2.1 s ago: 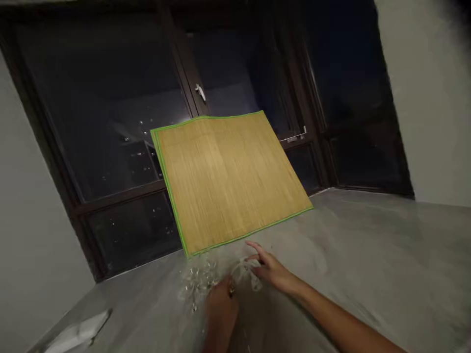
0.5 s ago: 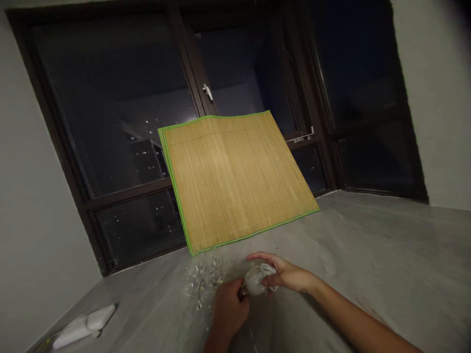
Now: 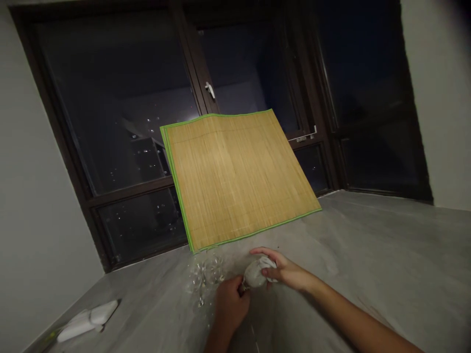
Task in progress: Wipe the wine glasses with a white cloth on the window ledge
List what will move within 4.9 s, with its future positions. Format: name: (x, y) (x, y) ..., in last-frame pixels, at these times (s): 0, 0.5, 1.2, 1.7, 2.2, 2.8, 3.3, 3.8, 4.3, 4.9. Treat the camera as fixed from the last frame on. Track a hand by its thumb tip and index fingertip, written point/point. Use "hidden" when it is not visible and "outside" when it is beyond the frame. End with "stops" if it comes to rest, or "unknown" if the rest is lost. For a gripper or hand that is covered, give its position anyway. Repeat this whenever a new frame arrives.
white cloth: (260, 271) (260, 266) (262, 262) (259, 271) (256, 280) (253, 274) (272, 252) (279, 247) (284, 245) (273, 240)
clear wine glass: (251, 277) (252, 273) (252, 268) (248, 262) (242, 274) (243, 267) (264, 250) (273, 245) (277, 244) (277, 243)
clear wine glass: (216, 277) (216, 277) (216, 277) (216, 277) (216, 277) (216, 277) (216, 277) (216, 277) (222, 270) (229, 264)
left hand: (243, 292)/(248, 294) (246, 287)/(248, 292) (247, 284)/(249, 286) (244, 277)/(245, 281) (245, 273)/(244, 269) (242, 273)/(243, 265) (236, 273)/(243, 282) (224, 282)/(224, 294) unknown
right hand: (261, 273)/(251, 252) (260, 261)/(254, 245) (264, 255)/(262, 244) unknown

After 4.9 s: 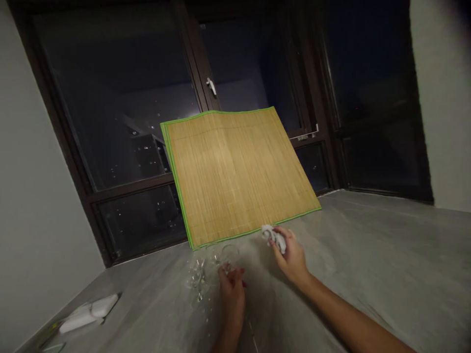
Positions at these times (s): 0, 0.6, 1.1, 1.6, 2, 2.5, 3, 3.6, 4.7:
white cloth: (274, 238) (241, 249) (246, 250) (245, 251) (244, 249) (247, 247) (240, 261) (243, 247) (242, 274)
clear wine glass: (229, 261) (231, 262) (236, 261) (235, 261) (237, 260) (237, 261) (233, 266) (234, 261) (235, 273)
left hand: (238, 266)/(231, 263) (235, 268)/(228, 263) (237, 270)/(230, 264) (236, 268)/(229, 262) (238, 269)/(232, 266) (240, 269)/(236, 269) (230, 269)/(228, 260) (235, 272)/(231, 260) (230, 285)/(234, 266)
right hand: (275, 240)/(273, 228) (240, 250)/(235, 239) (247, 251)/(243, 242) (246, 253)/(243, 243) (249, 249)/(244, 241) (254, 245)/(253, 233) (241, 260)/(241, 244) (249, 250)/(247, 236) (244, 276)/(234, 245)

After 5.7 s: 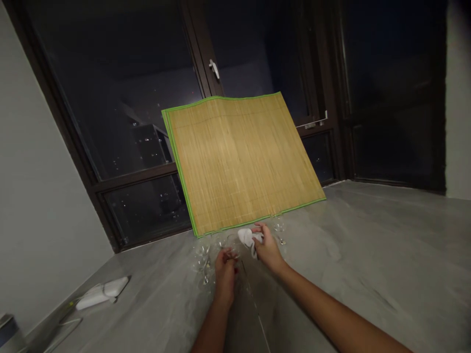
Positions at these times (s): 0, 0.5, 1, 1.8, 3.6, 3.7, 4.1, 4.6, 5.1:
white cloth: (249, 239) (246, 262) (250, 253) hidden (239, 259) (240, 257) (245, 251) stops
clear wine glass: (235, 252) (238, 248) (248, 247) (259, 235) (260, 231) stops
clear wine glass: (203, 267) (203, 267) (203, 267) (203, 267) (230, 254) (230, 253) (238, 254) stops
left hand: (235, 259)/(232, 248) (235, 247)/(241, 245) (248, 255)/(246, 247) (178, 264)/(168, 264) unknown
right hand: (255, 239)/(255, 224) (245, 262)/(242, 236) (245, 253)/(249, 236) (265, 246)/(269, 226) (240, 269)/(230, 245) (240, 264)/(231, 244) (249, 246)/(246, 232) (245, 255)/(241, 236) (246, 256)/(242, 235)

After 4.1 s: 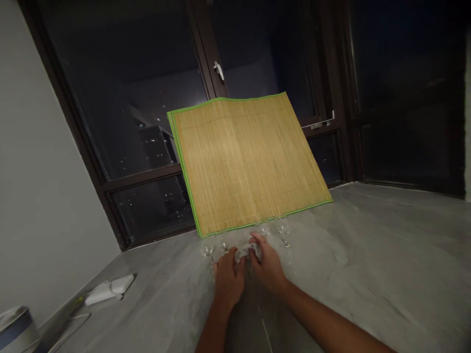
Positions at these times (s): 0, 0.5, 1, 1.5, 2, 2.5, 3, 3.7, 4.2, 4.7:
white cloth: (249, 253) (248, 256) (246, 254) (247, 253) (256, 246) hidden hidden hidden hidden hidden
clear wine glass: (241, 256) (241, 257) (240, 257) (241, 257) (249, 258) (281, 242) (288, 238) (286, 237) (290, 238) (291, 235)
left hand: (242, 259)/(238, 249) (236, 258)/(234, 250) (238, 257)/(236, 250) (242, 259)/(241, 252) (251, 269)/(245, 247) (232, 257)/(233, 254) (226, 256)/(224, 255) (223, 257)/(218, 253) (226, 258)/(218, 253) (229, 256)/(216, 251)
right hand: (253, 248)/(250, 234) (248, 258)/(244, 238) (249, 259)/(246, 237) (251, 259)/(246, 240) (262, 247)/(255, 232) (289, 233)/(283, 222) (300, 228)/(296, 219) (297, 228)/(291, 219) (300, 224)/(296, 215) (299, 222)/(297, 212)

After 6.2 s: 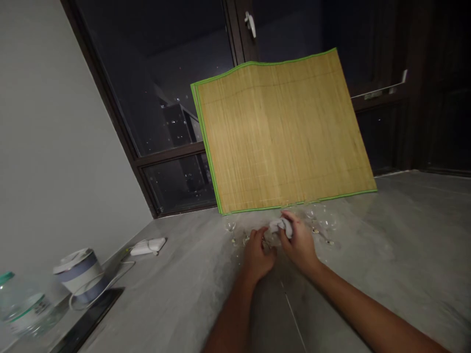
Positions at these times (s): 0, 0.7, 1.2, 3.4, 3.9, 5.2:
white cloth: (281, 228) (281, 224) (281, 224) (282, 231) (286, 227) (276, 281)
clear wine glass: (266, 236) (266, 228) (267, 228) (302, 221) stops
left hand: (274, 248)/(270, 229) (266, 240)/(258, 222) (266, 238)/(259, 223) (229, 231)/(227, 230) (237, 230)/(230, 228) (240, 230)/(232, 226)
right hand: (281, 227)/(280, 213) (281, 225)/(283, 212) (285, 226)/(282, 213) (285, 232)/(297, 216) (291, 229)/(309, 209) (279, 280)/(277, 228)

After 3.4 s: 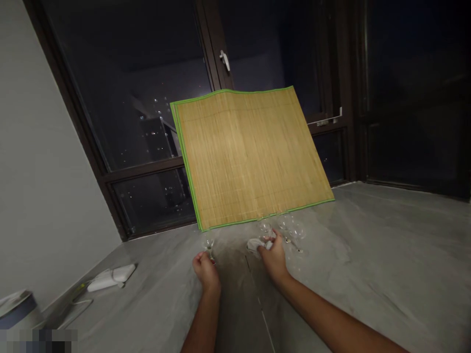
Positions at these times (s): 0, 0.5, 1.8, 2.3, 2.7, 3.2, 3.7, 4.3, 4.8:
white cloth: (258, 245) (261, 240) (246, 299) (243, 307) (226, 242) (235, 239) (236, 242) (248, 237) (245, 238)
clear wine glass: (209, 245) (209, 245) (212, 247) (213, 246) (218, 244) (222, 247) (226, 248) (232, 245) (230, 246)
left hand: (207, 249)/(205, 248) (215, 248)/(208, 246) stops
right hand: (261, 245)/(270, 228) (265, 242)/(280, 222) (251, 298)/(247, 245) (238, 316)/(236, 261) (230, 252)/(227, 227) (241, 248)/(235, 228) (243, 250)/(234, 229) (246, 238)/(246, 221) (246, 240)/(246, 222)

